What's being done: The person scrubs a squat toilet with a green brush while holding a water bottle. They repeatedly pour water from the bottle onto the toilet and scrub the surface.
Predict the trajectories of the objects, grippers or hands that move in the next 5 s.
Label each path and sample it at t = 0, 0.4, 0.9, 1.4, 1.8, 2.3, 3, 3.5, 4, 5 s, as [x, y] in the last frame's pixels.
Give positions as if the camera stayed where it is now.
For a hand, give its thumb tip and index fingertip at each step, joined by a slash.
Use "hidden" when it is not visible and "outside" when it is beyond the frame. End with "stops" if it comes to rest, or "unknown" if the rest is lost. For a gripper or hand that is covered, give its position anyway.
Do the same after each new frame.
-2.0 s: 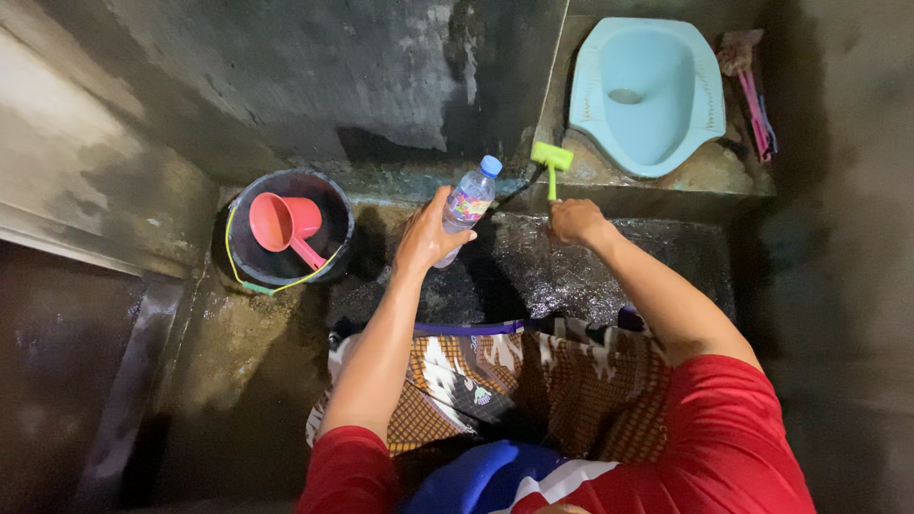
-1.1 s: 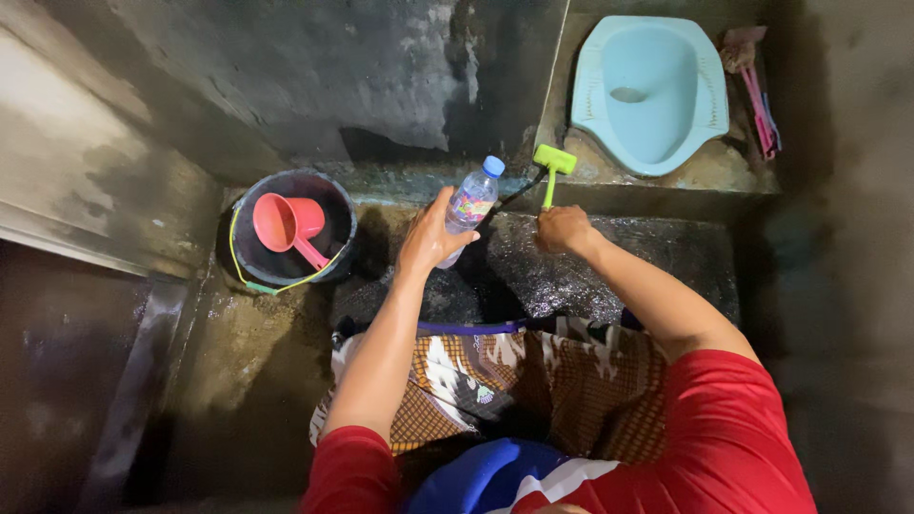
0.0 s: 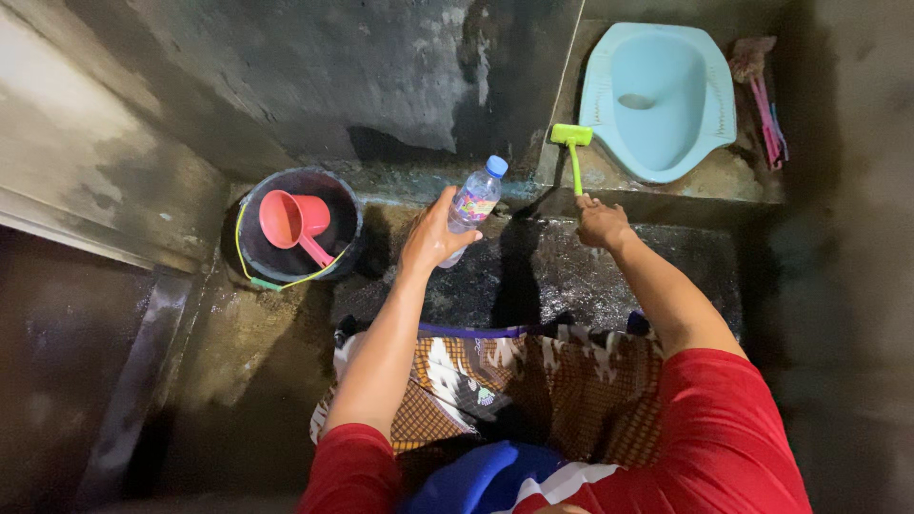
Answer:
green scrub brush: [573, 150] [559, 178] [577, 155] [565, 164] [571, 159] [576, 171] [569, 141] [567, 156] [564, 137] [568, 169]
right hand: [583, 226]/[579, 195] [551, 241]/[564, 231] [586, 226]/[583, 200] [562, 230]/[568, 212] [580, 222]/[578, 204] [596, 212]/[596, 204] [582, 182]/[583, 178] [576, 203]/[582, 198] [573, 180]/[575, 176] [586, 214]/[591, 211]

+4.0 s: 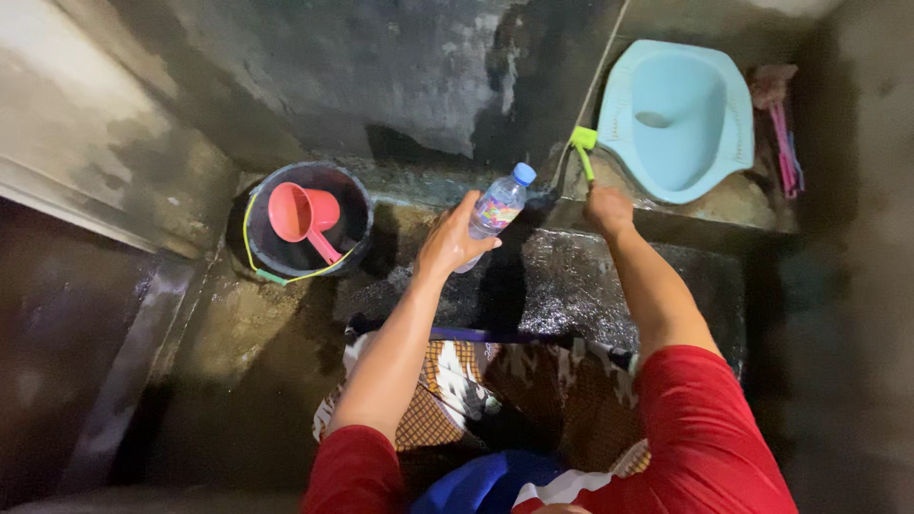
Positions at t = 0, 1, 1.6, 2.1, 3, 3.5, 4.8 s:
green scrub brush: [584, 150] [586, 182] [603, 188] [591, 189] [588, 192] [586, 198] [616, 199]
right hand: [591, 193]/[592, 190] [601, 229]/[606, 225] [624, 235]/[628, 231] [617, 239]/[622, 234] [616, 234]/[617, 233] [607, 239]/[608, 238] [628, 234]/[629, 235]

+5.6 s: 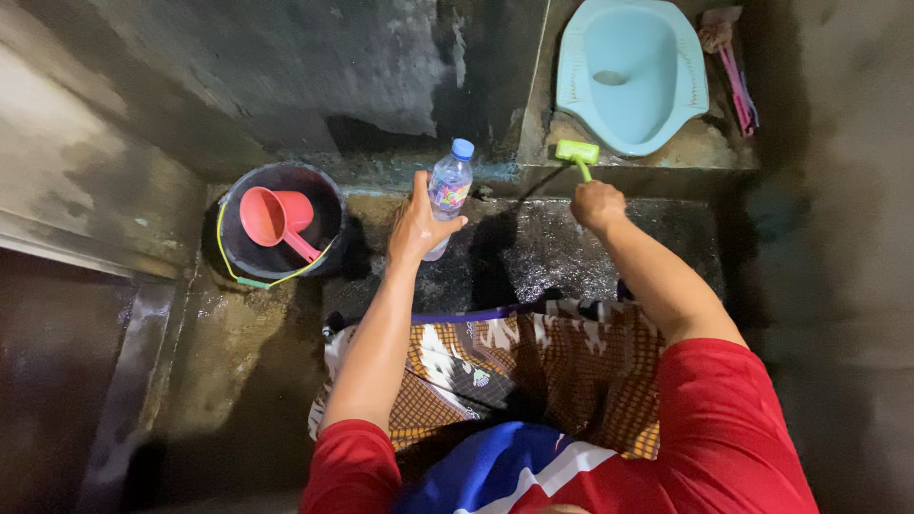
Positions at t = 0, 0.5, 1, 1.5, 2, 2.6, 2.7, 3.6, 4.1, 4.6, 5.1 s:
green scrub brush: [581, 160] [588, 161] [561, 158] [568, 163] [563, 165] [566, 162] [571, 151] [549, 171] [557, 153] [550, 152] [548, 153]
right hand: [584, 198]/[589, 198] [597, 194]/[601, 196] [588, 192]/[590, 191] [587, 196]/[588, 192] [561, 204]/[566, 204] [563, 196]/[568, 199] [577, 187]/[582, 192] [555, 203]/[558, 203] [573, 189]/[576, 192] [568, 188]/[573, 192] [563, 188]/[569, 193]

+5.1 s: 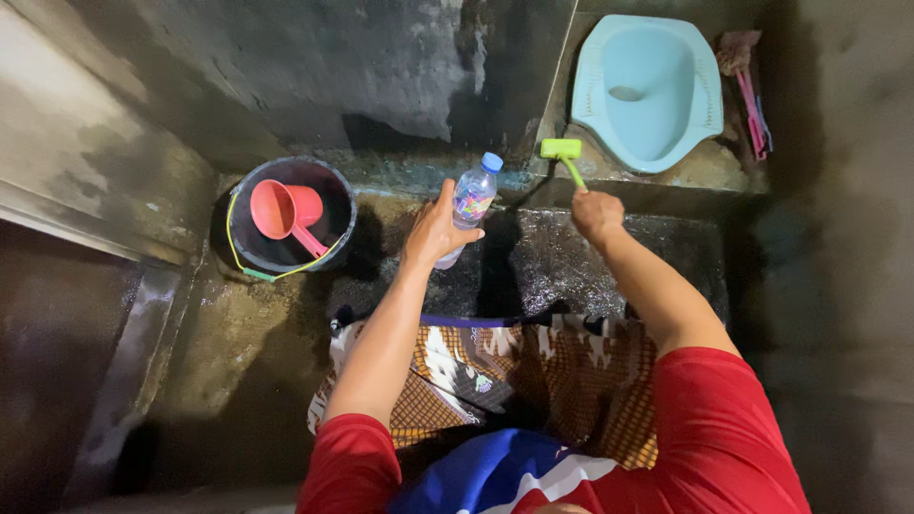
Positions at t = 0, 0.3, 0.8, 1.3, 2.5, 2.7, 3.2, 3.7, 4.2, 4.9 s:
green scrub brush: [567, 160] [587, 166] [565, 160] [578, 158] [574, 163] [581, 156] [586, 157] [582, 171] [559, 173] [568, 170]
right hand: [581, 196]/[585, 201] [587, 198]/[591, 204] [580, 192]/[585, 200] [596, 201]/[593, 192] [586, 202]/[587, 204] [591, 194]/[595, 204] [592, 200]/[598, 201] [573, 214]/[578, 217] [567, 218]/[573, 216] [569, 210]/[575, 211]

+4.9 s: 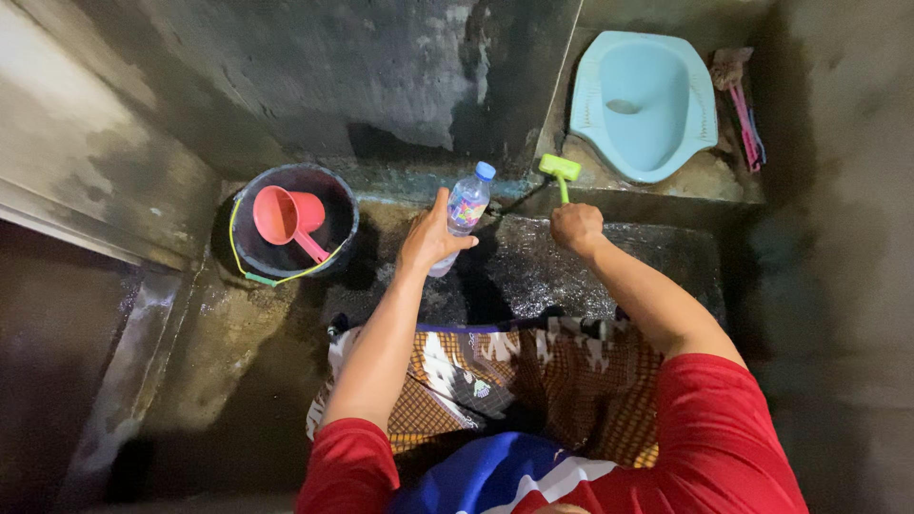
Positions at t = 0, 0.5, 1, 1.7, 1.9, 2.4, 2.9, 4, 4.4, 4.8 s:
green scrub brush: [561, 178] [589, 168] [575, 166] [558, 170] [576, 167] [592, 174] [584, 167] [568, 163] [570, 174] [569, 182]
right hand: [562, 217]/[567, 218] [582, 207]/[590, 210] [581, 206]/[589, 209] [563, 219]/[569, 213] [581, 208]/[586, 208] [578, 212]/[583, 216] [586, 209]/[594, 210] [576, 209]/[583, 205] [562, 221]/[567, 218] [559, 229]/[565, 229]

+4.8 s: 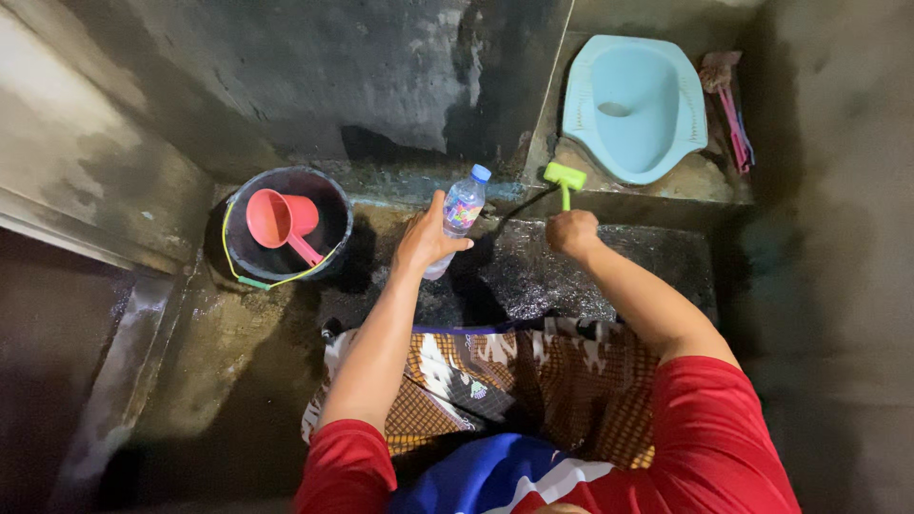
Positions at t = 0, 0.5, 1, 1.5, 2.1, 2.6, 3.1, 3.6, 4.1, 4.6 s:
green scrub brush: [564, 186] [571, 174] [566, 169] [570, 164] [583, 164] [586, 179] [566, 191] [553, 182] [556, 173] [564, 175]
right hand: [555, 232]/[560, 232] [573, 213]/[580, 215] [576, 214]/[581, 214] [582, 209]/[588, 208] [580, 212]/[589, 208] [570, 228]/[576, 229] [554, 241]/[559, 241] [549, 231]/[556, 227] [563, 215]/[571, 218] [598, 211]/[599, 208]

